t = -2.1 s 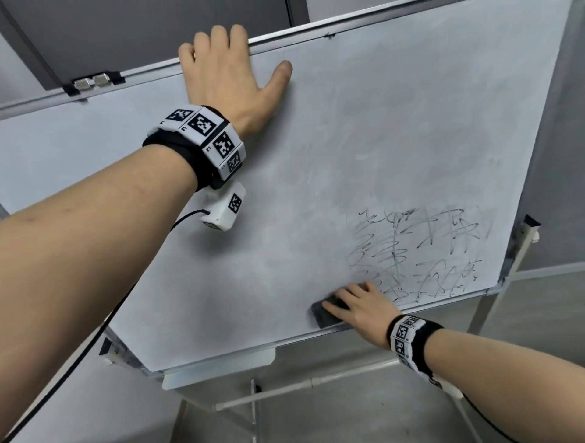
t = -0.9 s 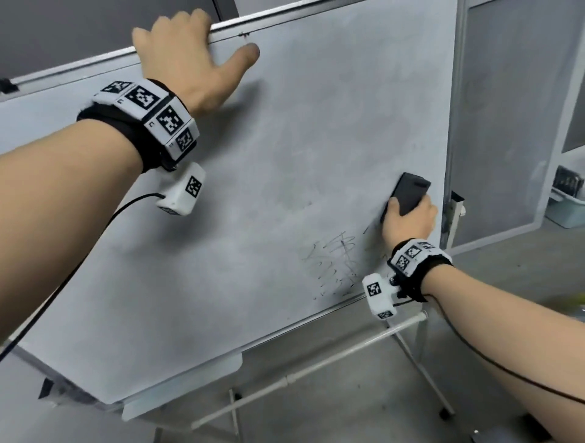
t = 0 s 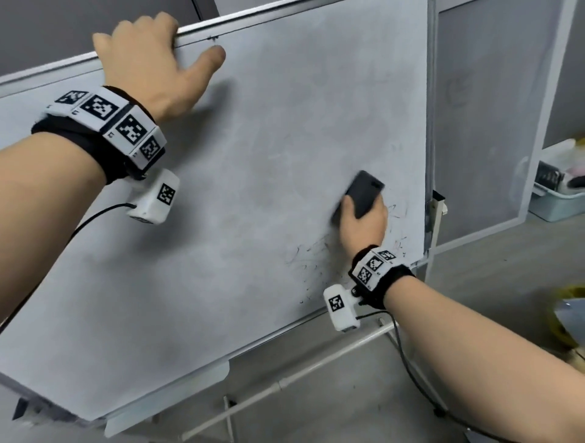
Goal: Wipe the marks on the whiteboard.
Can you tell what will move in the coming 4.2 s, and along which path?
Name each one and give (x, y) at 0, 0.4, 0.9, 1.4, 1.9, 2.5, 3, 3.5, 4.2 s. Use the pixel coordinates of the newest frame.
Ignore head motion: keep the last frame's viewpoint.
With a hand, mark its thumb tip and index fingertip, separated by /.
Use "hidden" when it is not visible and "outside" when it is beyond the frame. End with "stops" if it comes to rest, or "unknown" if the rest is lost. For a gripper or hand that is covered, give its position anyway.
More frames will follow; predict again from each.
black whiteboard eraser: (360, 196) (392, 200) (385, 204) (376, 233) (395, 245) (360, 244) (344, 229) (397, 264) (390, 275)
left hand: (217, 46)/(168, 53) (219, 40)/(169, 56) (221, 37)/(170, 58) (211, 22)/(174, 53) (209, 20)/(178, 54) (206, 21)/(174, 53) (208, 19)/(178, 55) (208, 21)/(176, 58) (208, 26)/(172, 54)
right hand: (347, 198)/(372, 194) (390, 201)/(420, 198) (384, 204)/(410, 202) (375, 232)/(396, 232) (390, 243)/(405, 247) (356, 249)/(384, 241) (333, 233)/(365, 224) (391, 263)/(413, 266) (384, 267)/(403, 274)

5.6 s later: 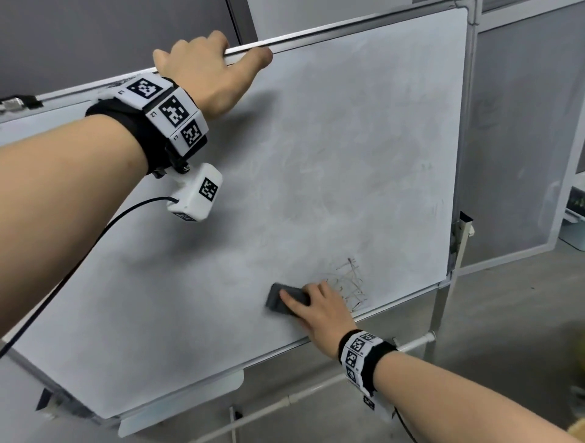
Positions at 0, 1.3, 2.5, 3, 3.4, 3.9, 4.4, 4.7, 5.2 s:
black whiteboard eraser: (290, 300) (339, 274) (388, 297) (360, 305) (303, 318) (311, 317) (346, 309) (261, 307) (310, 321)
left hand: (263, 51)/(223, 71) (263, 50)/(231, 62) (269, 54)/(228, 82) unknown
right hand: (304, 316)/(286, 287) (367, 277)/(334, 274) (377, 306)/(401, 297) (346, 318)/(369, 303) (290, 332)/(316, 317) (297, 331)/(322, 315) (331, 323)/(357, 311) (258, 328)/(276, 302) (298, 337)/(318, 312)

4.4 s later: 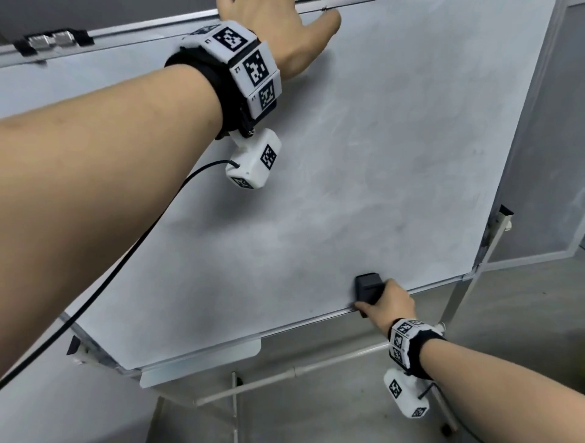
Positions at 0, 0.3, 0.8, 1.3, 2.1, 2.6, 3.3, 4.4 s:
black whiteboard eraser: (368, 292) (286, 281) (330, 300) (367, 289) (397, 197) (233, 252) (171, 241) (200, 338)
left hand: (326, 18)/(280, 26) (327, 14)/(285, 16) (322, 24)/(274, 28) (327, 17)/(286, 20) (243, 41)/(198, 28) (144, 68)/(109, 59) (19, 84)/outside (75, 172)/(29, 135)
right hand: (352, 304)/(379, 295) (282, 300)/(300, 278) (318, 314)/(339, 293) (351, 305)/(372, 288) (378, 205)/(415, 184) (244, 271)/(238, 236) (184, 250)/(164, 236) (218, 353)/(203, 341)

